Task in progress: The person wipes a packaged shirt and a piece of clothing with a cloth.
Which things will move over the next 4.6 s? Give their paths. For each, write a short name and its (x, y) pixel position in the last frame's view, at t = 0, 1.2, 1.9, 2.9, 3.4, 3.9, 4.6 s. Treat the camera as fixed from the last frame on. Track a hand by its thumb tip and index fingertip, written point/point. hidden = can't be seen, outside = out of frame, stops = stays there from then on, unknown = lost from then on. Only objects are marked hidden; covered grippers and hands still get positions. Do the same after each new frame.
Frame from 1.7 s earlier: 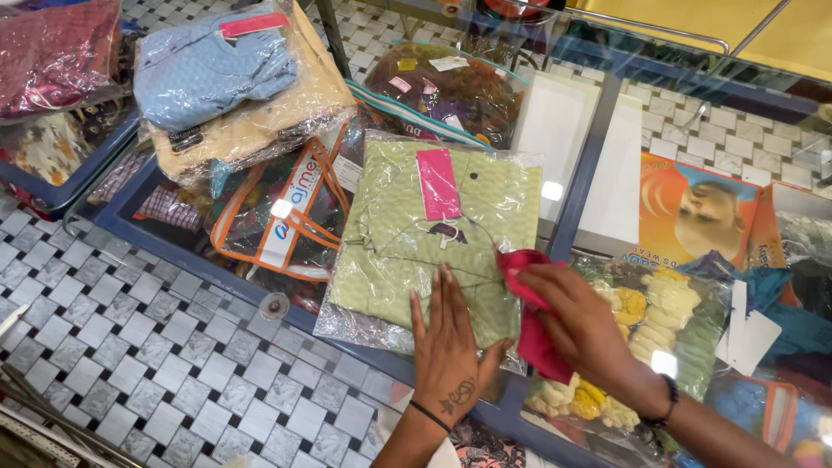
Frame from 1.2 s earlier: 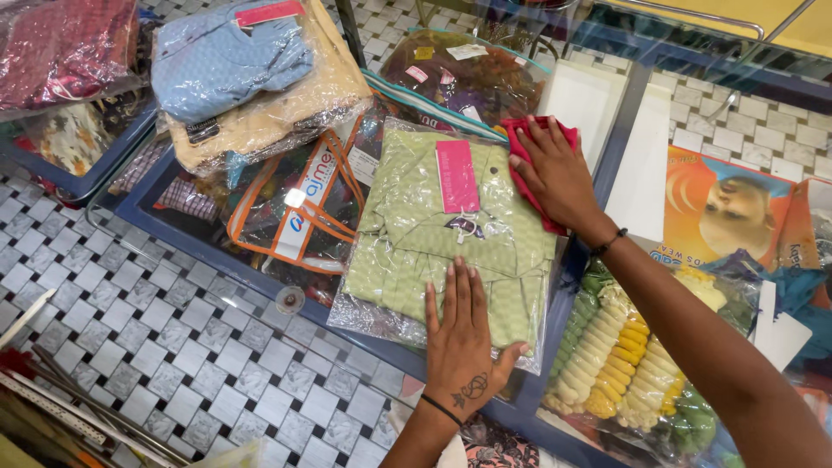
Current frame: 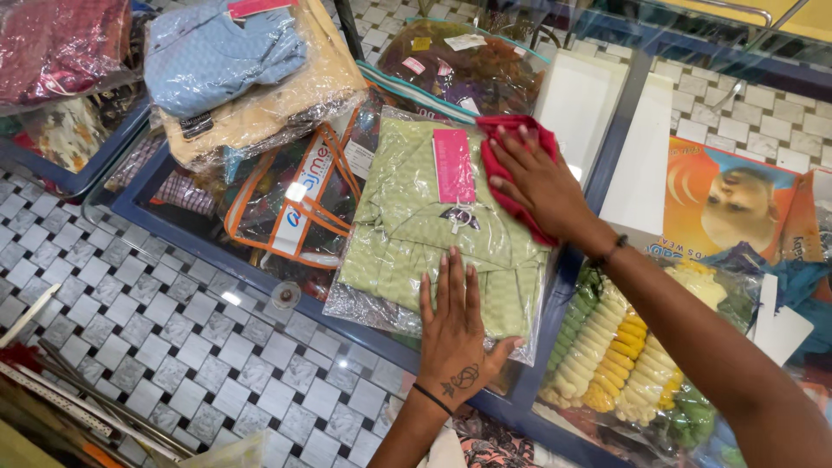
green shirt in clear plastic bag: (446, 231) (451, 263) (474, 77) (510, 231) (493, 220) stops
red wiping cloth: (517, 172) (545, 223) (651, 174) (655, 222) (571, 186) (549, 246) (510, 239)
left hand: (522, 340)/(467, 266) (417, 316)/(319, 300) (382, 318)/(314, 291) (573, 360)/(593, 312) (561, 376)/(571, 313) (561, 374)/(564, 319) (559, 374)/(563, 316)
right hand: (492, 189)/(491, 146) (509, 221)/(534, 187) (592, 167)/(638, 148) (648, 226)/(637, 190) (533, 200)/(530, 153) (519, 253)/(505, 205) (475, 248)/(455, 199)

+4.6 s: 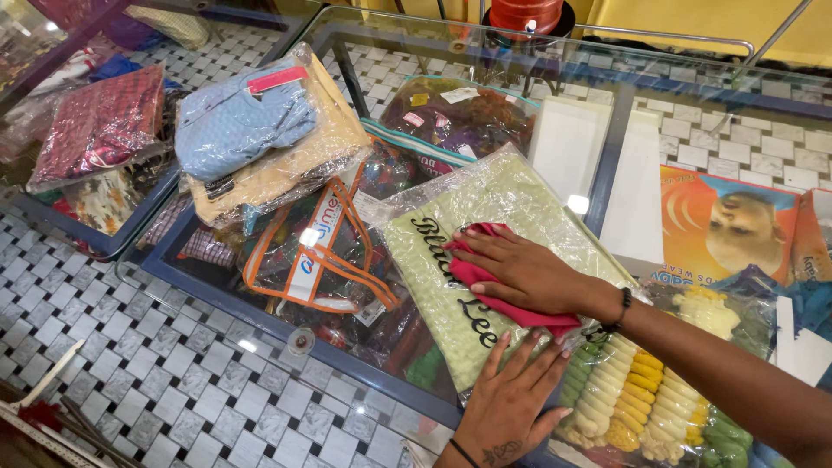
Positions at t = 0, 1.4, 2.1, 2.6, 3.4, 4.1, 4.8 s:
green shirt in clear plastic bag: (484, 263) (490, 267) (467, 271) stops
red wiping cloth: (507, 278) (598, 262) (548, 231) (547, 343) (516, 342) (492, 318) (483, 282)
left hand: (566, 411)/(563, 352) (540, 396)/(544, 373) (530, 360)/(451, 300) (524, 361)/(448, 297) (513, 366)/(444, 299) (517, 369)/(441, 301) (525, 369)/(436, 304)
right hand: (475, 288)/(454, 243) (574, 248)/(577, 204) (528, 223)/(531, 184) (527, 335)/(523, 279) (492, 349)/(468, 298) (464, 322)/(447, 268) (460, 281)/(450, 235)

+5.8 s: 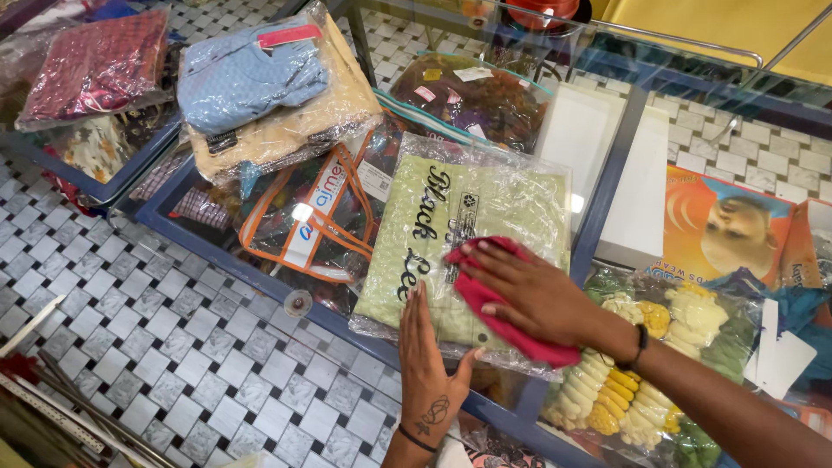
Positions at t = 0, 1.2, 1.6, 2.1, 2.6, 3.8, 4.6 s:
green shirt in clear plastic bag: (465, 250) (479, 243) (474, 247) (485, 243) (476, 245) (480, 232) (480, 232)
red wiping cloth: (510, 299) hidden hidden hidden (689, 353) (568, 256) (580, 208)
left hand: (476, 349)/(418, 287) (425, 326)/(396, 280) (410, 295)/(476, 280) (682, 411)/(668, 324) outside/(674, 372) (508, 283)/(504, 234) (507, 281)/(503, 234)
right hand: (485, 308)/(467, 259) (691, 341)/(680, 326) (655, 329)/(646, 312) (665, 332)/(658, 312) (680, 319)/(669, 289) (541, 238)/(576, 198) (558, 199)/(577, 165)

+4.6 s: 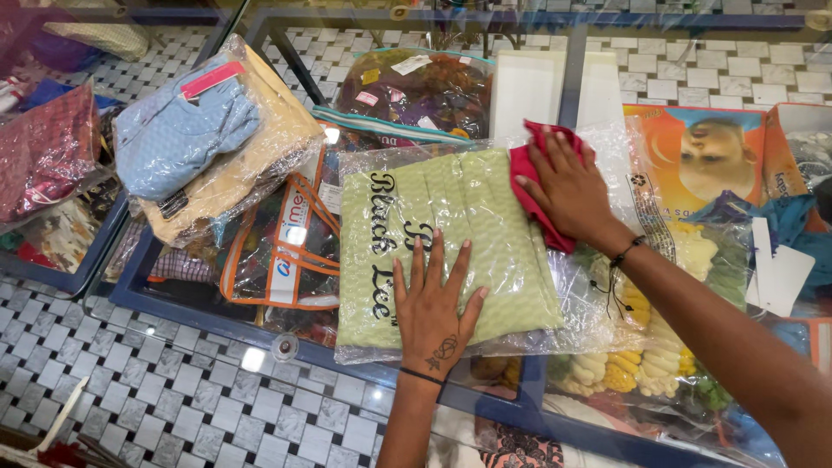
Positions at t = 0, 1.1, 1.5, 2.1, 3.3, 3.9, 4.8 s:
green shirt in clear plastic bag: (442, 250) (442, 250) (442, 250) (442, 250) (442, 250) (476, 250) (481, 196)
red wiping cloth: (546, 185) (546, 245) (574, 265) (583, 317) (621, 344) (640, 321) outside
left hand: (484, 287)/(467, 240) (483, 286)/(465, 237) (484, 286)/(468, 238) (482, 284)/(466, 236) (473, 285)/(456, 239) (420, 290)/(372, 267) (578, 271)/(566, 220)
right hand: (520, 183)/(532, 141) (523, 241)/(532, 195) (551, 255)/(571, 210) (558, 308)/(574, 257) (586, 347)/(601, 288) (615, 326)/(621, 268) (826, 333)/(830, 305)

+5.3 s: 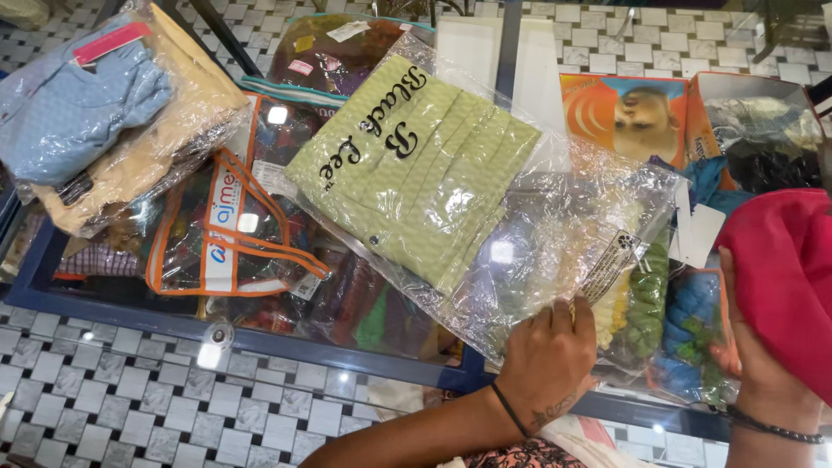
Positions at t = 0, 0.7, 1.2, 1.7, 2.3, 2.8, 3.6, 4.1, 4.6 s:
red wiping cloth: (784, 286) (716, 366) (547, 286) (512, 288) (498, 299) (498, 292) (552, 197) (542, 206) (562, 193)
left hand: (579, 349)/(579, 294) (563, 305)/(567, 271) (590, 337)/(594, 303) (592, 364)/(595, 334) (429, 321)/(369, 282) (453, 325)/(382, 290) (454, 327)/(374, 287) stops
right hand: outside/(816, 239) (689, 347)/(661, 301) (577, 347)/(568, 325) (517, 323)/(487, 292) (508, 344)/(475, 309) (510, 334)/(479, 297) (540, 239)/(516, 194) (520, 224)/(516, 183) (543, 228)/(526, 177)

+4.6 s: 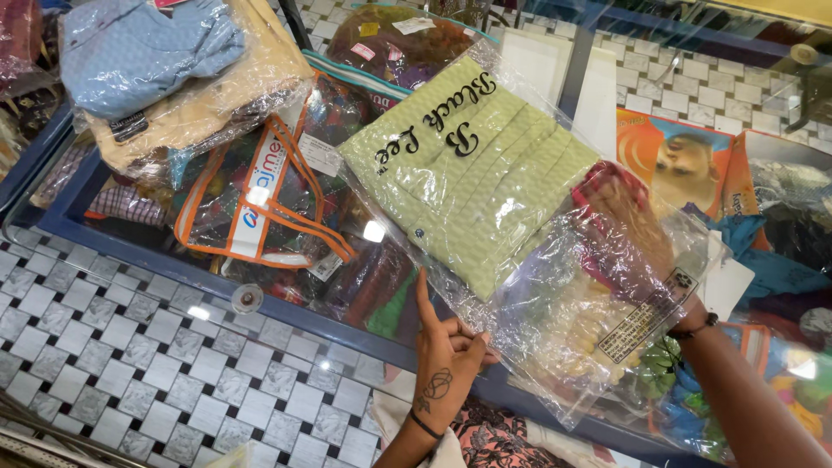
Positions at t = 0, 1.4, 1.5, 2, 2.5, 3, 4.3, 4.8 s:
red wiping cloth: (611, 224) (527, 328) (523, 322) (515, 324) (494, 303) (511, 319) (634, 229) (666, 321)
left hand: (483, 335)/(417, 274) (483, 322)/(415, 278) (482, 323)/(414, 278) (477, 323)/(409, 282) (477, 325)/(416, 275) (461, 279)/(393, 243) (468, 303)/(399, 242) (429, 270)/(355, 235)
right hand: (583, 254)/(579, 201) (528, 367)/(501, 327) (516, 361)/(492, 323) (535, 364)/(499, 326) (490, 327)/(465, 289) (510, 355)/(488, 312) (620, 270)/(605, 218) (665, 337)/(657, 316)

